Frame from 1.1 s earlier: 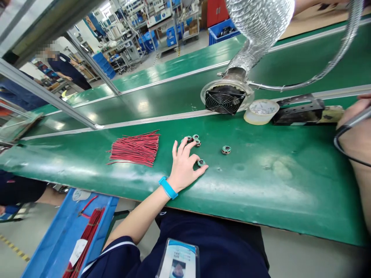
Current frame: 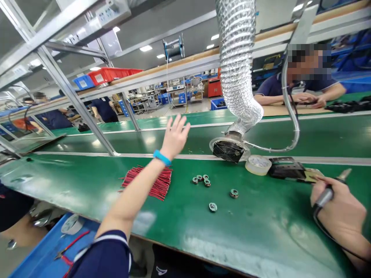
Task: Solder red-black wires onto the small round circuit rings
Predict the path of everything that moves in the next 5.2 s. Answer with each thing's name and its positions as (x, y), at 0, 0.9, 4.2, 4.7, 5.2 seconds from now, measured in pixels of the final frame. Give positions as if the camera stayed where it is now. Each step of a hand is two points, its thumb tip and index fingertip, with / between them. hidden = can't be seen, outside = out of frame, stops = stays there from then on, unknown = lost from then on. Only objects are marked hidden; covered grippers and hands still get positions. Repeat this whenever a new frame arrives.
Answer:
soldering iron: hidden (273, 219) hidden hidden (221, 171)
thin silver solder wire: hidden (170, 121) hidden hidden (191, 131)
left hand: (187, 135)/(193, 129) (192, 143)/(186, 139) unknown

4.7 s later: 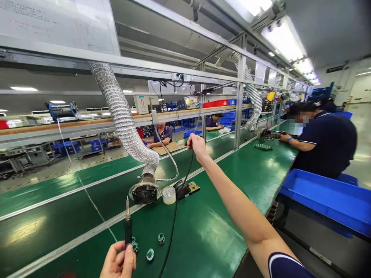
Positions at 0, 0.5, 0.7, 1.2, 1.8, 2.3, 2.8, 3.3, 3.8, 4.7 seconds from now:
soldering iron: hidden (136, 231) (155, 228) (167, 237) (154, 252) (157, 263) (169, 274) (177, 269) (191, 265) outside
small round circuit ring: (150, 254) hidden hidden hidden (148, 256) (150, 267) stops
thin silver solder wire: hidden (97, 199) (106, 193) (108, 205) (85, 215) (93, 221) (105, 214) (98, 222) (106, 213) (106, 215)

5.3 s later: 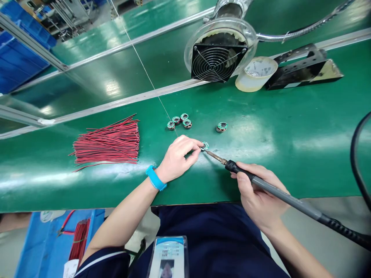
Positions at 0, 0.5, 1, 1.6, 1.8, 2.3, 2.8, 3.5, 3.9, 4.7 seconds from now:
soldering iron: (260, 182) (257, 180) (258, 181) (259, 184) (259, 185) (256, 184) (254, 187) (255, 185) (255, 186) (261, 185)
right hand: (235, 172)/(237, 164) (233, 171)/(233, 164) (233, 172)/(233, 165) (233, 174)/(234, 166) (234, 174)/(236, 167) (231, 174)/(232, 166) (229, 174)/(230, 168) (230, 175)/(231, 167) (230, 174)/(232, 166) (235, 173)/(237, 166)

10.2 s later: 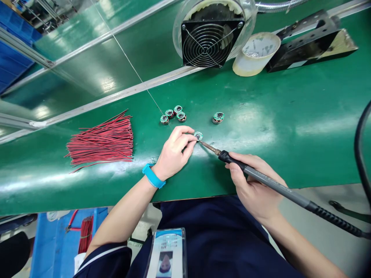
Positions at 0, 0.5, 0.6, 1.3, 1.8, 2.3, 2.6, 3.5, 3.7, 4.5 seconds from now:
soldering iron: (254, 173) (254, 173) (254, 173) (259, 166) (259, 165) (293, 153) outside (271, 167) (264, 167) (259, 165)
thin silver solder wire: (135, 70) (132, 72) (134, 72) (133, 72) (132, 72) (124, 67) (107, 60) (115, 58) (118, 56) (119, 56)
left hand: (195, 141)/(197, 142) (196, 142)/(199, 143) (196, 142)/(199, 144) (196, 144)/(199, 145) (196, 144)/(199, 145) (190, 141)/(194, 143) (182, 137)/(185, 137) (195, 144)/(191, 146) (192, 142)/(193, 145) (193, 142)/(194, 144)
right hand: (228, 164)/(227, 155) (228, 164)/(228, 156) (229, 164)/(228, 155) (232, 157)/(232, 150) (233, 157)/(233, 150) (264, 140)/(262, 133) (322, 72)/(325, 58) (239, 156)/(235, 151) (236, 156)/(231, 152) (232, 155)/(227, 152)

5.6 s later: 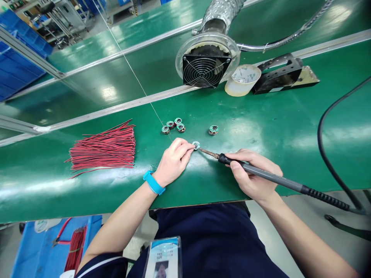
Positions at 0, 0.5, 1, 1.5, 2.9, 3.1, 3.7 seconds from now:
soldering iron: (252, 169) (250, 170) (250, 169) (250, 169) (248, 169) (247, 169) (268, 165)
thin silver solder wire: (135, 76) (135, 76) (135, 77) (137, 77) (137, 77) (137, 78) (124, 70)
left hand: (193, 150)/(196, 149) (192, 150)/(197, 148) (192, 150)/(197, 148) (193, 150)/(197, 147) (192, 149)/(196, 148) (192, 149)/(196, 149) (176, 140)/(179, 139)
right hand: (231, 160)/(225, 158) (229, 160)/(224, 158) (229, 160)/(224, 158) (229, 161)/(224, 158) (226, 162)/(221, 158) (226, 162)/(222, 158) (246, 155)/(243, 149)

